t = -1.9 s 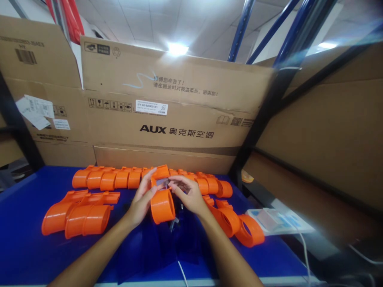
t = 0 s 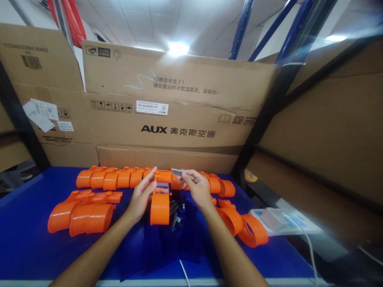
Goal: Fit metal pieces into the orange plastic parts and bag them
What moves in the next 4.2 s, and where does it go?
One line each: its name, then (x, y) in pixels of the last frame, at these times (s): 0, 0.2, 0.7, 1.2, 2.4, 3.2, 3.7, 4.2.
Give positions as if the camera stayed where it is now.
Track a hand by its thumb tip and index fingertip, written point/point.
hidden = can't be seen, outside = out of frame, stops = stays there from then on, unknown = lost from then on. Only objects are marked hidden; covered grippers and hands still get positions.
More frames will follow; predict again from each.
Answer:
orange plastic tape dispenser: (160, 202) (160, 201) (163, 204) (160, 201) (142, 183) (141, 188) hidden hidden
thin metal blade: (177, 171) (177, 171) (175, 172) (173, 170) (154, 158) (155, 156) hidden hidden
left hand: (155, 181)/(153, 169) (155, 181)/(152, 169) (158, 182)/(156, 169) (156, 181)/(154, 170) (143, 162)/(146, 155) (143, 161)/(147, 154) unknown
right hand: (183, 173)/(182, 173) (182, 174)/(181, 174) (178, 175)/(176, 174) (181, 175)/(179, 172) (165, 190)/(158, 189) (120, 226)/(124, 220) (139, 202)/(136, 200) (185, 169)/(184, 168)

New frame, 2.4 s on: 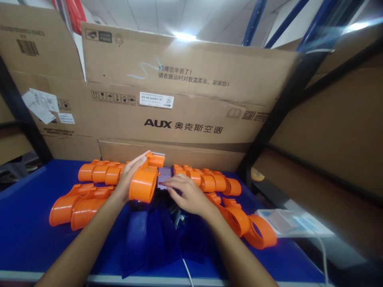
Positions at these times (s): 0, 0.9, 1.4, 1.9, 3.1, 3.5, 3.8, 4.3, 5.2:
orange plastic tape dispenser: (145, 179) (144, 184) hidden hidden (161, 210) (163, 213) (147, 202) stops
thin metal blade: (158, 154) (159, 152) hidden hidden (167, 169) (166, 169) (153, 165) stops
black metal clip: hidden hidden hidden (184, 161) (169, 177) (166, 175) (153, 170) (152, 169) (150, 168)
right hand: (169, 188)/(161, 186) (122, 222)/(126, 216) (142, 199)/(138, 197) (191, 166)/(189, 165) (176, 181)/(173, 174) (176, 181)/(173, 168) (186, 179)/(185, 185) (189, 202)/(185, 202) (187, 194)/(182, 194)

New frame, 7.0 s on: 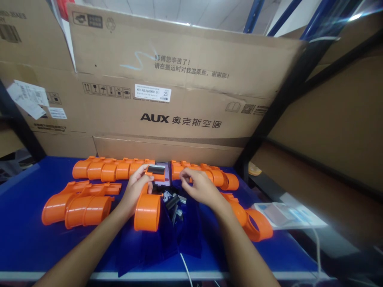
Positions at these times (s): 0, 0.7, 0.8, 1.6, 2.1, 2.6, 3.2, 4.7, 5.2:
orange plastic tape dispenser: (148, 205) (161, 204) (161, 205) (161, 209) (163, 210) (163, 210) (162, 210) (144, 190) (142, 189)
black metal clip: (156, 170) (164, 169) (163, 170) (164, 174) (165, 173) (165, 173) (165, 173) hidden hidden
small blue plastic piece: hidden (176, 171) (176, 173) (176, 178) (175, 177) (176, 177) (175, 177) (138, 157) (132, 156)
left hand: (154, 176)/(154, 170) (164, 174)/(163, 166) (163, 175)/(162, 167) (165, 177)/(163, 169) (166, 178)/(164, 170) (166, 178)/(164, 170) (165, 178)/(164, 170) (138, 159)/(152, 157) (130, 158)/(146, 155)
right hand: (184, 179)/(182, 180) (175, 170)/(180, 167) (176, 173)/(180, 172) (176, 180)/(180, 184) (175, 181)/(181, 188) (175, 181)/(180, 188) (174, 183)/(180, 187) (169, 184)/(169, 188) (155, 221)/(157, 225)

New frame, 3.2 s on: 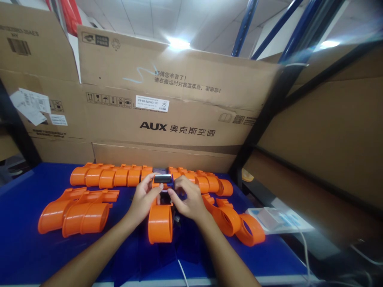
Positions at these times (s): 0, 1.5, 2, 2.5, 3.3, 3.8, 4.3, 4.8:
orange plastic tape dispenser: (160, 216) (142, 196) (140, 195) (141, 198) (152, 204) (155, 211) (172, 202) (173, 200)
small blue plastic piece: (172, 183) (136, 164) (131, 162) (133, 164) (145, 169) (149, 175) (155, 178) (157, 181)
blue plastic bag: hidden hidden hidden hidden (169, 182) (171, 176) (175, 176) (177, 177)
left hand: (163, 184)/(162, 176) (137, 165)/(150, 163) (129, 164)/(145, 161) (133, 164)/(147, 160) (146, 169)/(157, 166) (149, 175)/(160, 167) (157, 180)/(160, 173) (158, 183)/(156, 170)
right hand: (172, 189)/(177, 193) (167, 189)/(167, 194) (153, 227)/(155, 231) unknown

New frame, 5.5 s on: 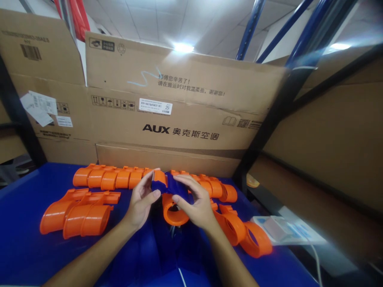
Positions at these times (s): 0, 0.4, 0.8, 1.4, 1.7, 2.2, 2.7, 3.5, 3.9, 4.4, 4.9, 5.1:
orange plastic tape dispenser: (171, 201) (166, 191) (157, 189) (156, 184) (155, 184) (180, 180) (167, 195) (118, 211) stops
black metal clip: hidden hidden hidden hidden hidden (188, 158) (178, 161) hidden hidden hidden hidden hidden
blue plastic bag: (178, 188) (179, 189) (175, 194) (172, 193) (171, 193) (189, 171) (184, 172) hidden hidden hidden hidden hidden
left hand: (159, 190)/(155, 170) (162, 199)/(155, 169) (157, 200)/(155, 169) (161, 189)/(155, 177) (161, 189)/(155, 178) (171, 208)/(165, 175) (165, 209)/(166, 196) (107, 219)/(129, 201) (106, 220)/(127, 201) (109, 221)/(127, 199) (81, 236)/(101, 212) (88, 229)/(102, 202)
right hand: (173, 195)/(174, 178) (174, 199)/(179, 172) (169, 204)/(177, 177) (168, 200)/(174, 179) (168, 200)/(174, 179) (191, 183)/(192, 170) (183, 188)/(178, 174) (198, 177)/(189, 173) (198, 178)/(189, 175) (197, 178)/(187, 179) (178, 194)/(170, 196) (149, 256)/(140, 236)

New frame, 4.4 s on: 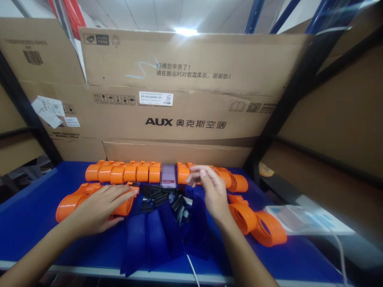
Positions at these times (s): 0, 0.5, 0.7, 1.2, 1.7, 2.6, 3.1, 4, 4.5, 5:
orange plastic tape dispenser: (105, 208) (105, 208) (105, 208) (95, 200) (106, 204) (117, 204) stops
left hand: (120, 212)/(135, 192) (96, 225)/(112, 204) (102, 219)/(113, 196) (97, 208)/(104, 185) (109, 210)/(114, 188) (116, 217)/(122, 192) (116, 216)/(122, 191) (117, 217)/(125, 193) stops
right hand: (201, 170)/(191, 170) (182, 185)/(174, 188) (155, 244)/(147, 226) (134, 269)/(134, 264) (135, 267)/(137, 264) (136, 264)/(138, 256) (137, 261)/(139, 252) (148, 251)/(145, 247) (138, 259)/(143, 257) (137, 261)/(144, 263)

